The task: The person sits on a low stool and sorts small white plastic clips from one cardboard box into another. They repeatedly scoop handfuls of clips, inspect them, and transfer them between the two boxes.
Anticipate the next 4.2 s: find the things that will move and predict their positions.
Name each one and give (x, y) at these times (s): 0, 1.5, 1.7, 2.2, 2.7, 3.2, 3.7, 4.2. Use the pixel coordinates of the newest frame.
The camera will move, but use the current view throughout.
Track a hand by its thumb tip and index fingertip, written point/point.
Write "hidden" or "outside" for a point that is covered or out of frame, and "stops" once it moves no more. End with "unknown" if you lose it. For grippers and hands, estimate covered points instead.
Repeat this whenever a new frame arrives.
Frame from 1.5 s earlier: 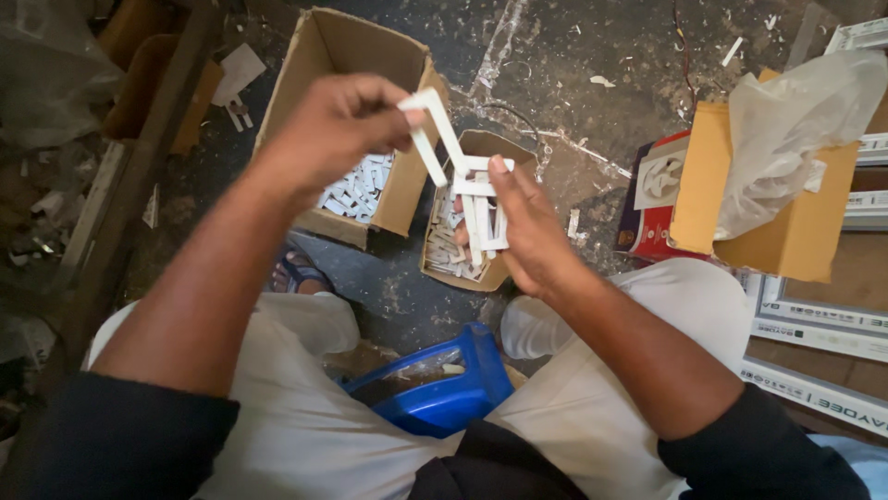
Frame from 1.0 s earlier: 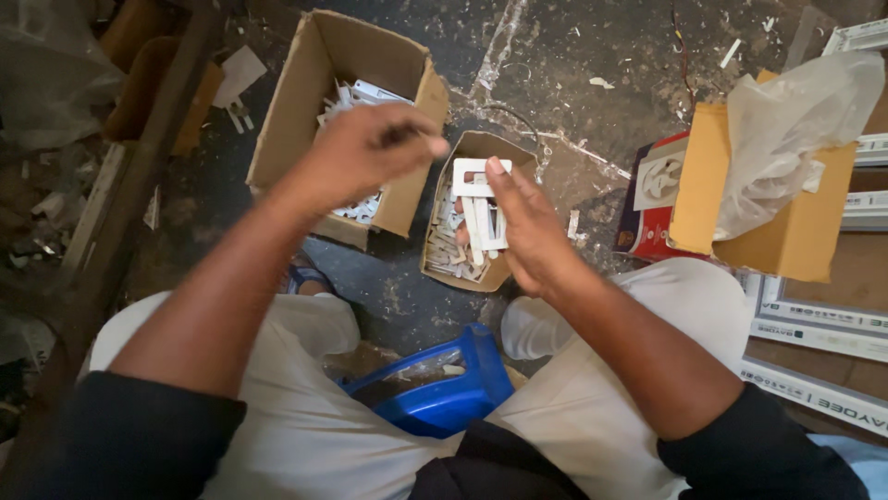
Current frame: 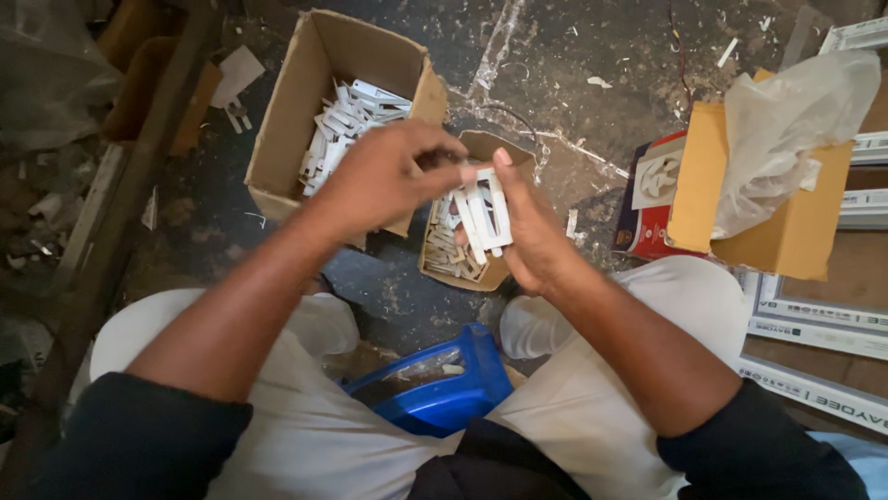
bunch of white plastic clips: (483, 212) (452, 163) (448, 163) (360, 40) (335, 19) (399, 91) (443, 123) (415, 150)
left hand: (460, 174)/(453, 156) (432, 147)/(432, 120) (431, 144)/(433, 112) (336, 17)/outside outside (393, 61)/(389, 35) (425, 100)/(429, 82) (402, 104)/(403, 93)
right hand: (506, 156)/(462, 177) (471, 184)/(452, 191) (479, 178)/(464, 181) (443, 161)/(441, 179) (456, 48)/(374, 62) (451, 84)/(439, 83) (462, 145)/(457, 145) (440, 182)/(448, 171)

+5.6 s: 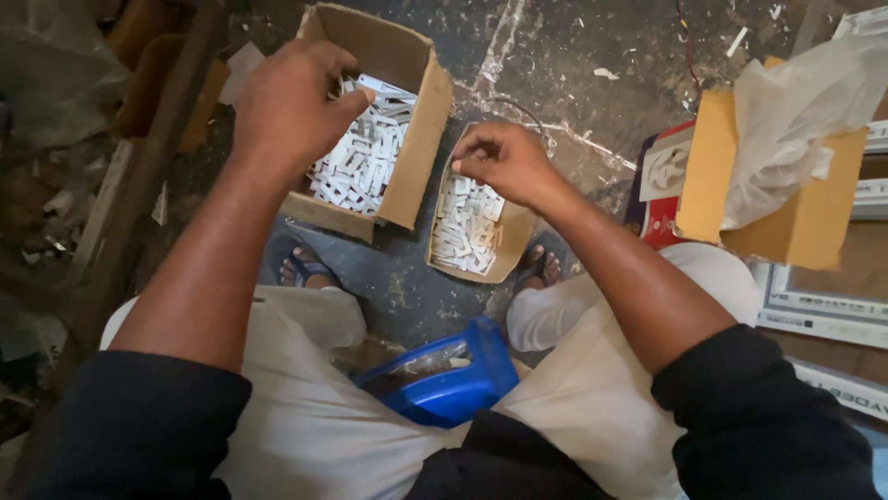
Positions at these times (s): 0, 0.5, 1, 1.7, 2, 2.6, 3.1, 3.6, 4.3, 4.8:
bunch of white plastic clips: hidden hidden hidden hidden hidden (507, 100) (495, 125) (505, 127) stops
white plastic clip: hidden hidden hidden hidden hidden hidden hidden hidden (479, 129) (464, 113)
left hand: (368, 98)/(345, 61) (374, 95)/(342, 63) (403, 119)/(384, 61) (437, 128)/(419, 83) (422, 120)/(405, 78) (485, 125)/(480, 78) (475, 128)/(475, 81) (469, 157)/(460, 128) (451, 141)/(459, 125) (436, 125)/(448, 111)
right hand: (455, 167)/(457, 157) (445, 224)/(465, 199) (428, 262)/(433, 213) (418, 251)/(424, 224) (447, 237)/(453, 192) (494, 120)/(497, 78) (512, 102)/(488, 100) (525, 98)/(505, 97) (530, 99)/(511, 94) (521, 100)/(505, 95)

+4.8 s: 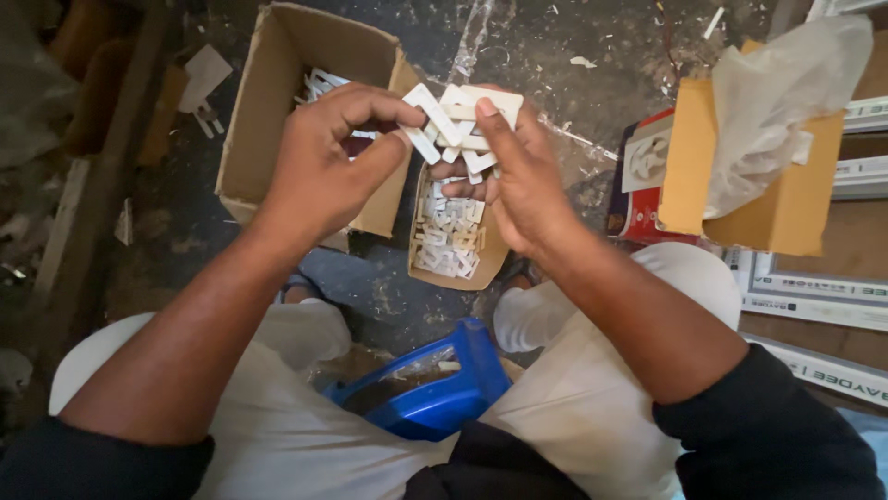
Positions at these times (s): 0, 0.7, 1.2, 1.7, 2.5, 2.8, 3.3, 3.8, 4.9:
bunch of white plastic clips: (472, 128) (474, 126) (464, 137) (480, 130) (473, 147) (477, 137) (465, 155) (467, 142) (451, 163)
white plastic clip: (429, 122) (321, 76) hidden hidden hidden hidden hidden hidden hidden
white plastic clip: hidden (450, 117) (438, 127) (362, 68) hidden hidden hidden hidden hidden
white plastic clip: hidden hidden hidden (471, 127) (436, 126) (344, 76) hidden hidden hidden
white plastic clip: hidden hidden hidden hidden hidden (474, 149) (463, 164) (332, 93) hidden
left hand: (400, 136)/(411, 122) (316, 66)/(295, 28) (426, 154)/(421, 120) (346, 84)/(331, 56) (406, 127)/(405, 120) (336, 86)/(317, 52) (432, 186)/(445, 167) (353, 126)/(347, 73) (431, 200)/(432, 143)
right hand: (489, 105)/(473, 98) (490, 103)/(475, 92) (475, 115)/(456, 111) (490, 106)/(471, 107) (485, 107)/(447, 117) (493, 101)/(462, 110) (471, 122)/(445, 135) (485, 107)/(456, 121) (469, 123)/(437, 139)

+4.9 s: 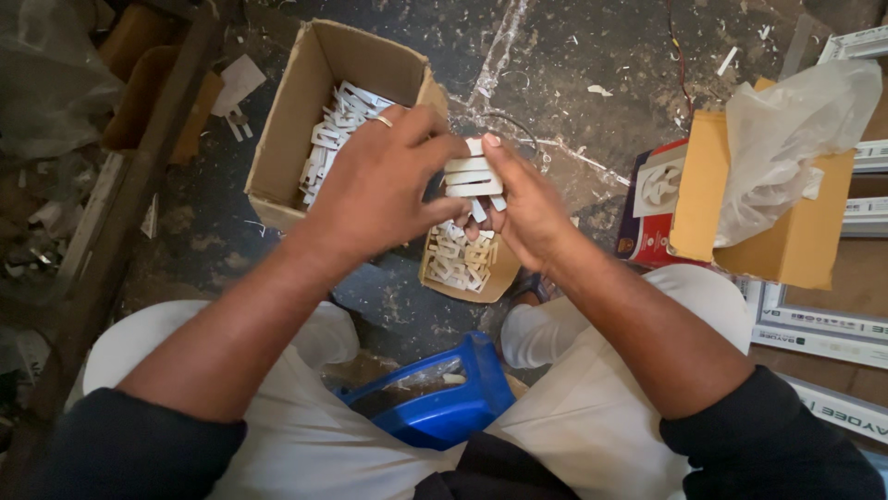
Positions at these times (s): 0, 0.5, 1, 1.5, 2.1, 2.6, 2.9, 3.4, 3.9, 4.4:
bunch of white plastic clips: (475, 175) (492, 162) (481, 162) (476, 170) (482, 164) (474, 172) (476, 169) (493, 151) (471, 158) (383, 90)
white plastic clip: (472, 178) (453, 146) hidden hidden hidden hidden hidden hidden hidden hidden
white plastic clip: hidden hidden hidden hidden (478, 149) (469, 159) (469, 157) (358, 90) hidden hidden
left hand: (455, 209)/(461, 154) (439, 177)/(430, 128) (443, 186)/(439, 124) (449, 190)/(441, 143) (432, 182)/(431, 112) (450, 198)/(459, 139) (452, 188)/(458, 131) (367, 116)/(339, 34) (458, 188)/(444, 179) (371, 116)/(354, 104)
right hand: (494, 139)/(463, 152) (520, 120)/(473, 146) (502, 131)/(473, 143) (510, 129)/(461, 155) (513, 125)/(466, 144) (500, 132)/(463, 145) (505, 130)/(464, 149) (506, 130)/(488, 137) (488, 143)/(488, 132) (508, 127)/(497, 118)

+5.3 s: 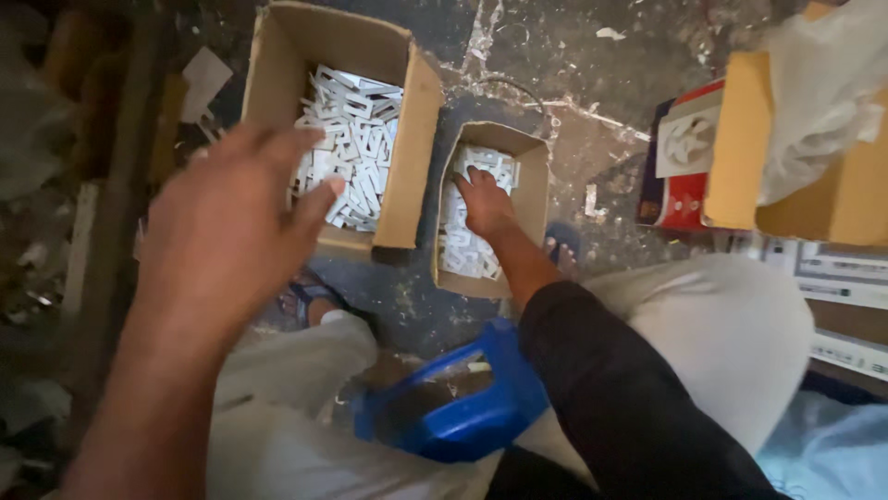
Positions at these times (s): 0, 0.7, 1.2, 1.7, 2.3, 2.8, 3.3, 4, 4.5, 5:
bunch of white plastic clips: hidden hidden hidden hidden hidden (583, 144) (554, 180) (552, 216) (562, 197) (540, 216)
white plastic clip: hidden hidden hidden hidden hidden (547, 162) (434, 113) hidden hidden hidden
white plastic clip: hidden hidden hidden hidden hidden hidden (513, 174) (505, 199) (357, 117) hidden
left hand: (333, 187)/(313, 136) (385, 247)/(366, 186) (391, 254)/(370, 195) (392, 241)/(363, 182) (397, 217)/(386, 164) (470, 214)/(461, 142) (416, 122)/(417, 109) (491, 212)/(470, 205) (353, 129)/(320, 90) (484, 205)/(470, 202)
right hand: (472, 209)/(452, 169) (469, 210)/(449, 168) (468, 211)/(449, 167) (470, 203)/(457, 174) (504, 205)/(492, 186) (558, 166)/(548, 119) (535, 185)/(539, 139) (530, 211)/(533, 163) (540, 194)/(551, 148) (534, 181)/(514, 163)

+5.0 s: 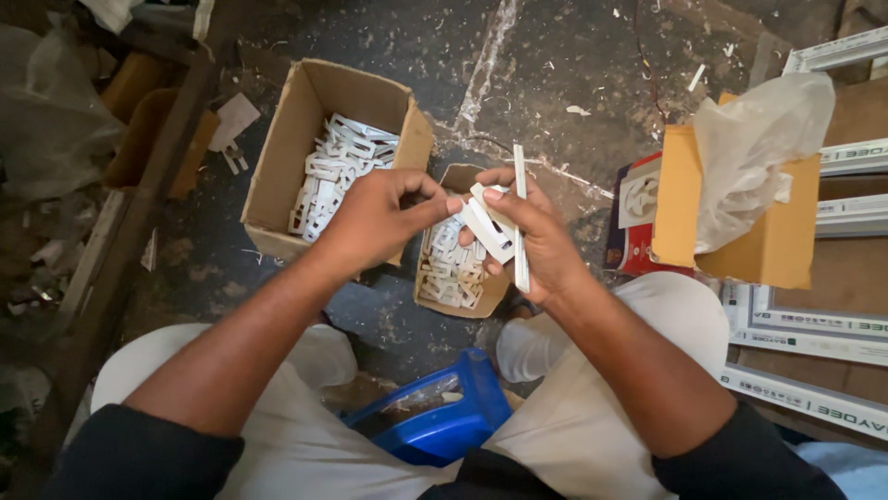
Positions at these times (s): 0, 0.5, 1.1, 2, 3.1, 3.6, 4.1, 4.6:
bunch of white plastic clips: (499, 222) (499, 227) (511, 227) (488, 232) (516, 221) (502, 232) (466, 278) (499, 231)
white plastic clip: (488, 228) (487, 228) (456, 179) hidden hidden hidden hidden hidden
white plastic clip: hidden hidden hidden (477, 228) (288, 110) (322, 151) hidden hidden
white plastic clip: hidden hidden hidden hidden (538, 181) (518, 188) (456, 212) hidden
left hand: (455, 208)/(445, 209) (459, 229)/(459, 209) (416, 174)/(419, 164) (468, 232)/(467, 206) (280, 106)/(255, 85) (289, 95)/(281, 74) (436, 185)/(441, 183) (402, 185)/(378, 172)
right hand: (494, 191)/(481, 180) (508, 181)/(478, 185) (504, 187)/(492, 184) (497, 180)/(466, 201) (524, 170)/(491, 184) (501, 182)/(472, 202) (440, 237)/(428, 257) (527, 166)/(489, 184)

